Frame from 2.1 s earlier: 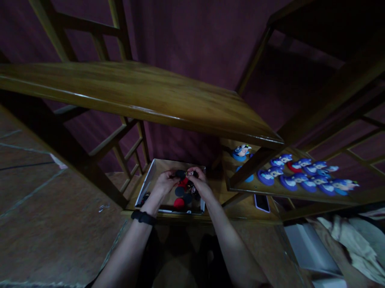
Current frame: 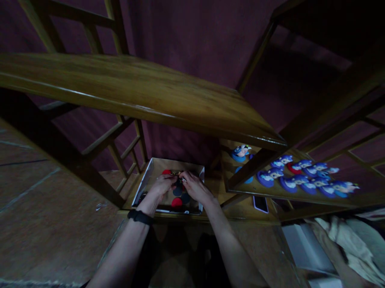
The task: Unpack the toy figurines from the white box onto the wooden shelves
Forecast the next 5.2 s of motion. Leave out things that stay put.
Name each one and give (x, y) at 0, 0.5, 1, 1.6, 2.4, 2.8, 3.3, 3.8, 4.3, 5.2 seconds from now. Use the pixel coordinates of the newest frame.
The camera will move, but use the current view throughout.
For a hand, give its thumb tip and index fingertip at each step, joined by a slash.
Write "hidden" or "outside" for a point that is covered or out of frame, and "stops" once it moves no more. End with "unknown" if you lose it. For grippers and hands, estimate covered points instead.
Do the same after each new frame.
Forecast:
black-haired toy figurine: (182, 176) (177, 176) (179, 171) (180, 172) (183, 171) (185, 173) (189, 175) (189, 177) (191, 178) (194, 199)
round dark figurine base: (178, 182) (178, 180) (178, 179) (180, 182) (181, 179) (178, 176) hidden hidden hidden (192, 211)
left hand: (181, 178)/(179, 178) (177, 183)/(177, 181) (176, 178)/(175, 176) (179, 179)/(178, 177) (181, 177)/(180, 177) (186, 180)/(186, 176) (186, 183)/(186, 173) (181, 184)/(186, 175) (185, 186)/(188, 176) (193, 207)/(191, 201)
right hand: (185, 183)/(178, 180) (184, 186)/(175, 182) (186, 173)/(186, 167) (182, 176)/(183, 177) (184, 176)/(183, 173) (185, 178)/(186, 175) (187, 178)/(188, 174) (187, 179)/(187, 176) (188, 182)/(188, 178) (199, 207)/(196, 204)

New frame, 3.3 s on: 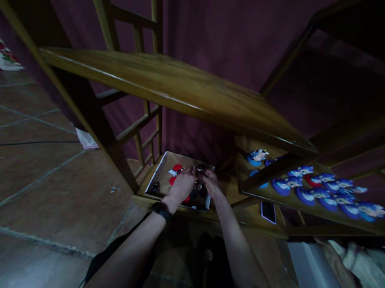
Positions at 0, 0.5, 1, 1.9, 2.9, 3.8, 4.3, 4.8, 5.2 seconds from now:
black-haired toy figurine: (200, 171) (200, 174) (202, 175) (204, 195) (195, 222) (193, 217) (193, 217) (193, 214) (201, 222)
round dark figurine base: hidden hidden hidden (201, 206) (192, 237) (190, 229) (190, 230) hidden hidden
left hand: (196, 178)/(198, 169) (192, 179)/(197, 171) (195, 182)/(199, 172) (202, 202)/(200, 196) (196, 231)/(193, 226) (189, 223)/(187, 216) (191, 225)/(188, 218) (185, 219)/(187, 209) (187, 231)/(198, 216)
right hand: (199, 174)/(199, 171) (198, 175)/(198, 172) (199, 178)/(199, 174) (208, 203)/(205, 200) (197, 239)/(199, 231) (195, 234)/(196, 226) (194, 232)/(195, 228) (192, 233)/(193, 218) (197, 230)/(198, 220)

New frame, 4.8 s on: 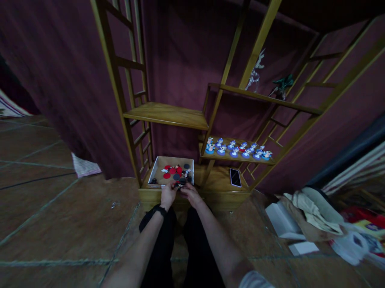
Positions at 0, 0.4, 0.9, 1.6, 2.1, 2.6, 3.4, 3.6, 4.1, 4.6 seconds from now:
black-haired toy figurine: (181, 183) (187, 184) (187, 184) (184, 183) (181, 185) (186, 164) (149, 108) (150, 109) (145, 110) (143, 110)
right hand: (181, 190)/(182, 185) (184, 188)/(184, 185) (184, 188)/(184, 182) (181, 188)/(181, 185) (178, 189)/(179, 184) (185, 165)/(184, 162) (138, 111)/(141, 102) (137, 113)/(141, 100) (134, 115)/(140, 97) (134, 114)/(138, 97)

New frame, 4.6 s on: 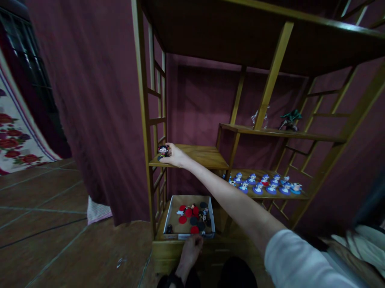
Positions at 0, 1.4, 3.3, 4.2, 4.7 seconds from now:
black-haired toy figurine: (163, 151) (153, 147) stops
round dark figurine base: hidden hidden (194, 216) (199, 201) (200, 202)
left hand: (202, 241)/(204, 244) (177, 198)/(173, 196) (193, 217)/(194, 214) (197, 203)/(196, 201) (200, 201)/(199, 201)
right hand: (159, 161)/(163, 144) (206, 206)/(202, 204) unknown

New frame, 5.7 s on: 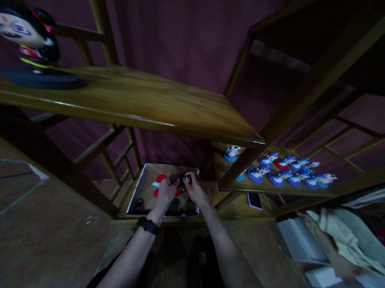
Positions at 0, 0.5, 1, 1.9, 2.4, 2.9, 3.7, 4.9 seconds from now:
black-haired toy figurine: (186, 179) (185, 181) (182, 176) (183, 177) (182, 176) (183, 175) (181, 176) (170, 209)
round dark figurine base: (180, 183) (181, 186) (181, 184) (183, 185) (184, 184) (185, 183) (184, 185) (178, 219)
left hand: (181, 180)/(181, 178) (182, 183)/(183, 182) (180, 181)/(179, 178) (184, 182)/(181, 180) (184, 181)/(182, 179) (183, 181)/(182, 177) (183, 182)/(181, 178) (173, 221)/(172, 215)
right hand: (186, 182)/(184, 177) (187, 185)/(183, 178) (186, 180)/(187, 177) (186, 180)/(186, 180) (186, 179)/(186, 179) (188, 178)/(188, 179) (187, 181)/(186, 180) (204, 226)/(200, 220)

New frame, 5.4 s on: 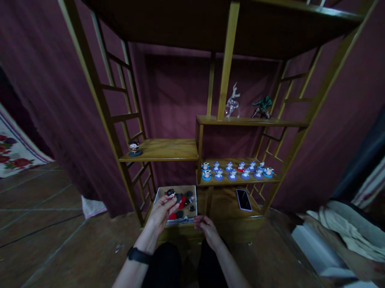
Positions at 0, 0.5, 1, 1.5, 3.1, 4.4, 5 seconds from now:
black-haired toy figurine: (171, 194) (170, 178) (171, 146) (184, 144) (189, 144) stops
round dark figurine base: (178, 198) (176, 183) (176, 152) (188, 150) (192, 150) stops
left hand: (176, 201)/(174, 197) (176, 185)/(173, 180) (178, 152)/(174, 148) (191, 150)/(187, 149) (194, 153)/(191, 152) (193, 145)/(190, 149) (194, 145)/(190, 150)
right hand: (198, 223)/(197, 220) (204, 228)/(201, 227) (209, 232)/(204, 232) stops

